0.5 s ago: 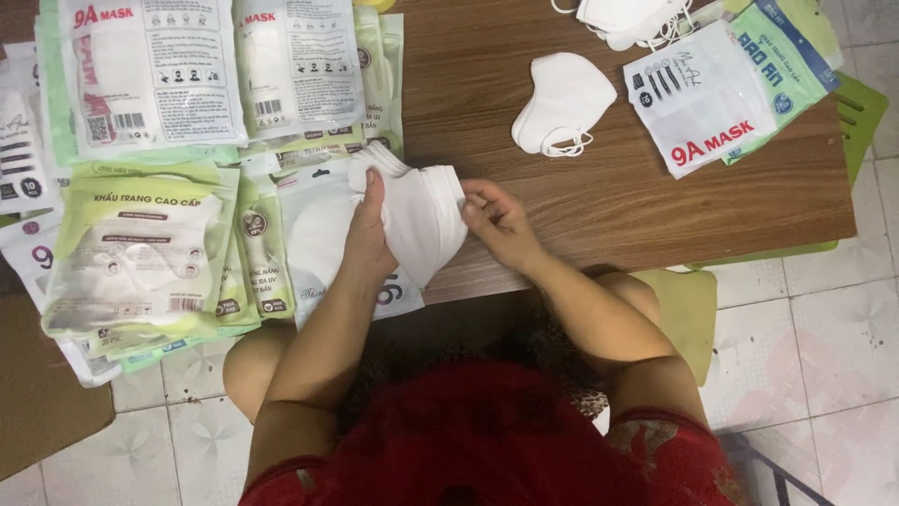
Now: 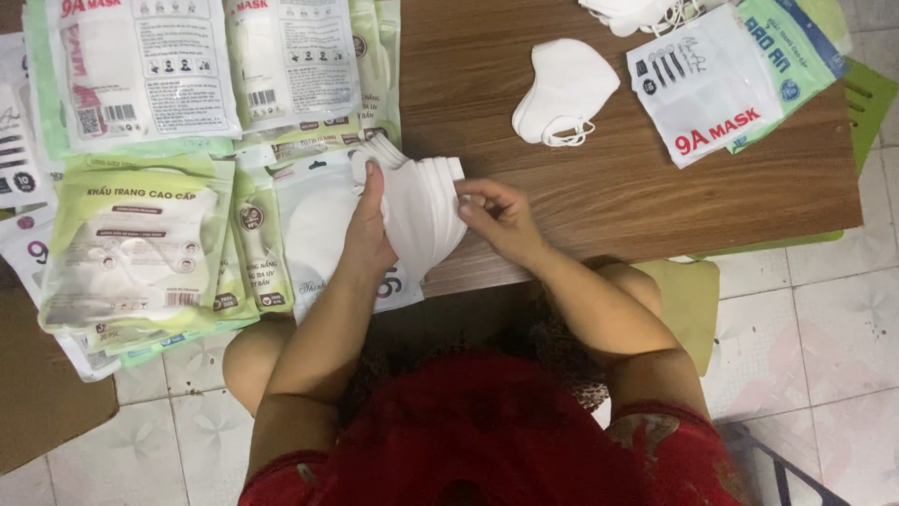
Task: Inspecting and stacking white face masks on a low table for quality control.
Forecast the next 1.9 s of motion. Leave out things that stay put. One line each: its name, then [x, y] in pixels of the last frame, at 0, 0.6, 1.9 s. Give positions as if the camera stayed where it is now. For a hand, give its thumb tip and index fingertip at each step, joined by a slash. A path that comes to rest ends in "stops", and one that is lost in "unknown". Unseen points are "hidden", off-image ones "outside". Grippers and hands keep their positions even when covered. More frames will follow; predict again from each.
right hand: [461, 209]/[453, 188] [459, 200]/[456, 162] [459, 205]/[448, 185]

